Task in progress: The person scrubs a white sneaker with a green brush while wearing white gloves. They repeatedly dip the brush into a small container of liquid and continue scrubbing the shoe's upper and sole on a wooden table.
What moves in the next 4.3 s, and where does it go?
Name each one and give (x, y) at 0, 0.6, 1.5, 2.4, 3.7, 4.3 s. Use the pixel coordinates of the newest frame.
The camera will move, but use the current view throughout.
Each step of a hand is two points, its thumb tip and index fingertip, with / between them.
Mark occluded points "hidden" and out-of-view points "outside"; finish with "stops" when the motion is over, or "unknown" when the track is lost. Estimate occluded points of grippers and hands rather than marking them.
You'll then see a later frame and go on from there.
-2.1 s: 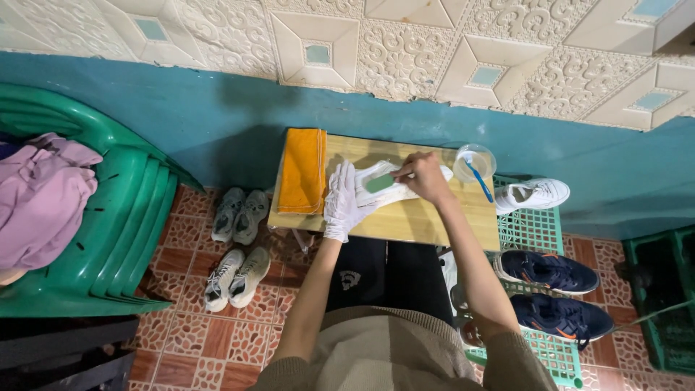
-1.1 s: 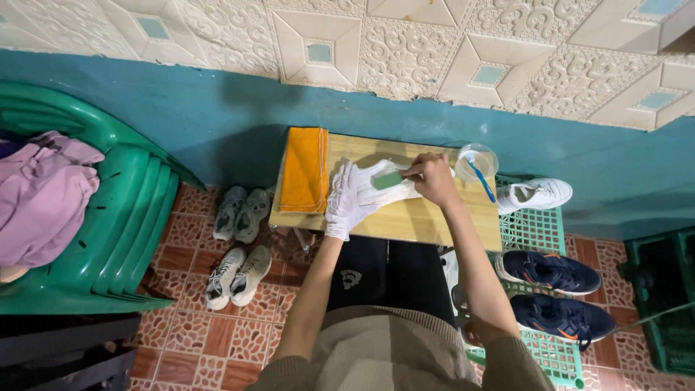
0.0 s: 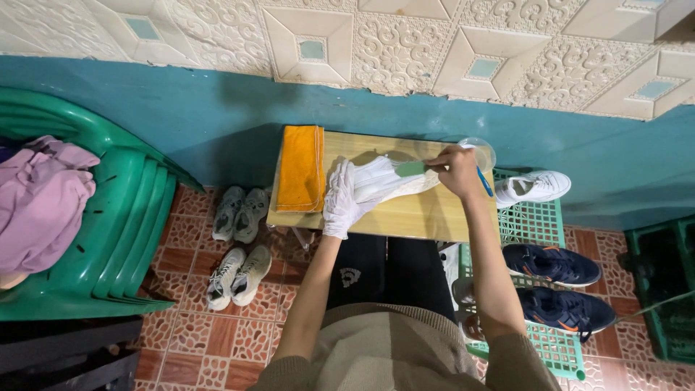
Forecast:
white sneaker: (387, 180) (391, 180) (407, 183) (399, 180) (403, 177) (408, 167)
green scrub brush: (418, 167) (433, 161) (446, 166) (456, 174) (431, 171) (433, 169)
left hand: (377, 204)/(350, 162) (380, 204)/(351, 162) (420, 194)/(412, 160) (433, 189)/(424, 159) (398, 188)/(390, 150) (391, 172)/(399, 138)
right hand: (434, 165)/(426, 164) (447, 162)/(441, 159) (463, 173)/(455, 166) (465, 186)/(461, 178) (439, 185)/(436, 175) (442, 183)/(440, 174)

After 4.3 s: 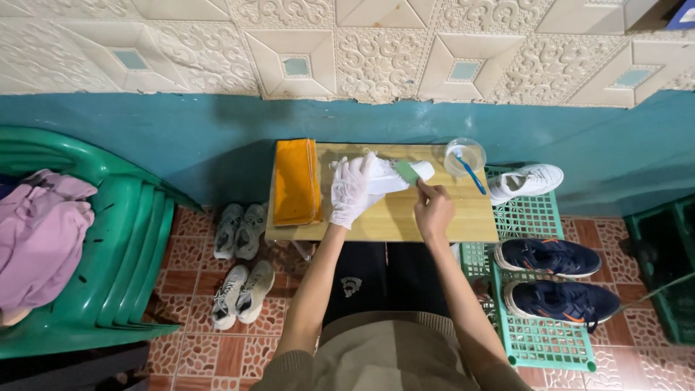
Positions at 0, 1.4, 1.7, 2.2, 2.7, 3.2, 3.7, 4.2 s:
green scrub brush: (410, 176) (409, 179) (433, 170) (428, 170) (415, 173) (406, 179) (408, 182) (420, 179)
left hand: (369, 182)/(371, 149) (388, 195)/(363, 154) (379, 186)/(362, 157) (375, 181)/(359, 151) stops
right hand: (421, 190)/(418, 180) (420, 202)/(415, 184) (439, 188)/(435, 174) (435, 188)/(432, 174) (425, 196)/(419, 183) (418, 202)/(413, 185) (420, 206)/(415, 189) (426, 203)/(423, 186)

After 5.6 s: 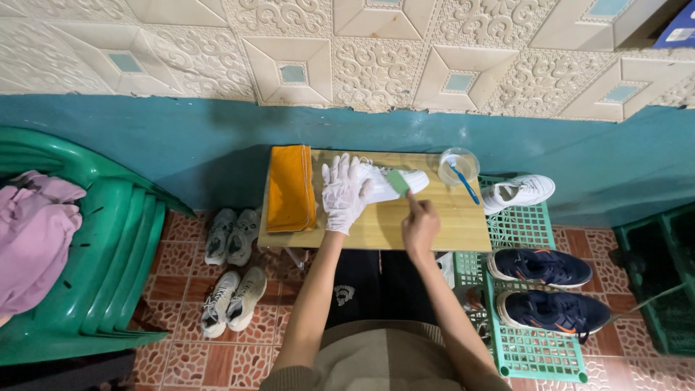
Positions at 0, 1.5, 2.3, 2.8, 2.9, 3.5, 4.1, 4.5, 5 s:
green scrub brush: (401, 188) (365, 179) (356, 172) (357, 171) (353, 168) (345, 167) stops
left hand: (369, 182)/(355, 157) (371, 196)/(324, 157) (367, 192)/(326, 156) (367, 189)/(324, 155) (370, 197)/(325, 156) (367, 196)/(322, 157) (368, 195)/(325, 158) (368, 194)/(318, 156) (368, 195)/(319, 156)
right hand: (412, 211)/(406, 193) (381, 196)/(371, 182) (374, 172)/(363, 173) (375, 172)/(364, 172) (370, 173)/(361, 172) (362, 171)/(352, 171) (367, 171)/(354, 170) (368, 173)/(354, 171) (364, 169)/(351, 167)

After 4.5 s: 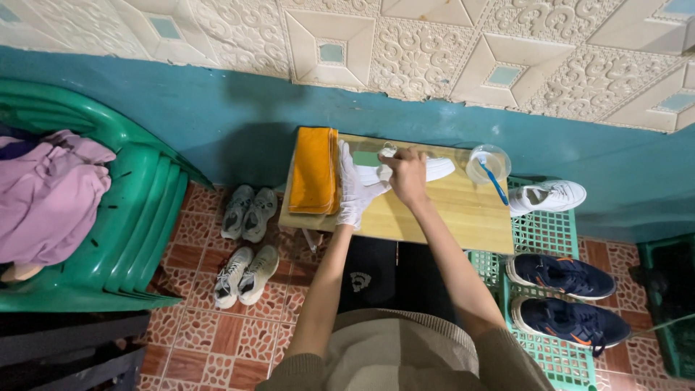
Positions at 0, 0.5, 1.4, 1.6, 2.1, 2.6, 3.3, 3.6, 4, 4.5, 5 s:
green scrub brush: (374, 159) (371, 155) (384, 167) (372, 157) (377, 158) (378, 158) (378, 166) (384, 176) (380, 173) (396, 167) (389, 173)
left hand: (391, 186)/(344, 143) (392, 187)/(346, 142) (394, 187)/(350, 143) (394, 187)/(348, 143) (393, 187)/(352, 144) (393, 186)/(351, 146) (392, 187)/(353, 145) (392, 188)/(353, 147) (394, 191)/(358, 147) (394, 188)/(368, 149) (392, 191)/(365, 150)
right hand: (394, 164)/(380, 161) (389, 160)/(377, 157) (405, 169)/(390, 167) (391, 164)/(378, 159) (399, 163)/(382, 159) (401, 167)/(385, 158) (398, 171)/(383, 168) (405, 179)/(391, 176) (396, 177)/(384, 174) (413, 181)/(403, 171) (404, 192)/(395, 177)

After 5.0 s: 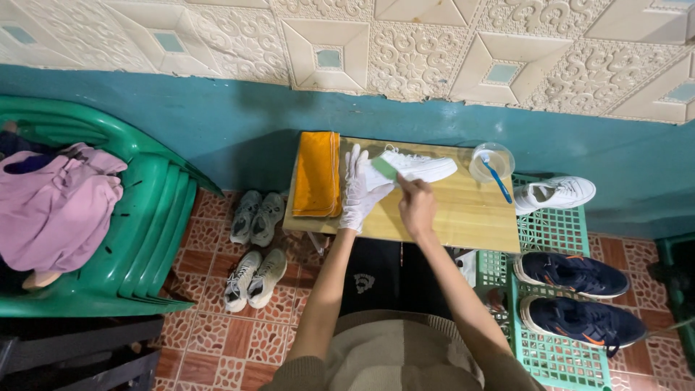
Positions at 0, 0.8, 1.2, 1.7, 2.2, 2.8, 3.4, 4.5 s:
green scrub brush: (390, 173) (394, 165) (396, 162) (402, 166) (427, 172) (435, 170) (440, 171) (445, 168)
right hand: (405, 190)/(395, 177) (402, 184)/(395, 168) (406, 183)/(399, 167) (411, 186)/(405, 169) (437, 193)/(432, 176) (442, 192)/(436, 175) (448, 192)/(444, 177) (453, 187)/(447, 174)

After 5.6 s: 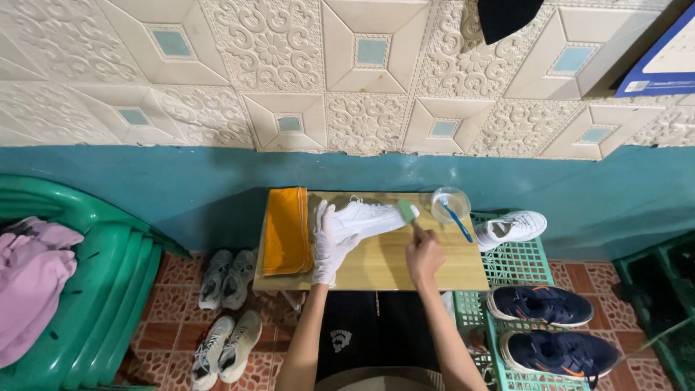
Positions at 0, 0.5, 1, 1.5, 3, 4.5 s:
green scrub brush: (409, 216) (400, 217) (389, 222) (384, 229) (380, 223) (403, 216)
left hand: (361, 237)/(332, 203) (359, 237)/(331, 203) (358, 236)/(329, 203) (357, 237)/(329, 205) (339, 226)/(329, 204) (339, 229)/(329, 207)
right hand: (417, 237)/(413, 223) (408, 241)/(404, 225) (400, 245)/(394, 231) (397, 252)/(390, 238) (392, 246)/(385, 230) (411, 235)/(405, 221)

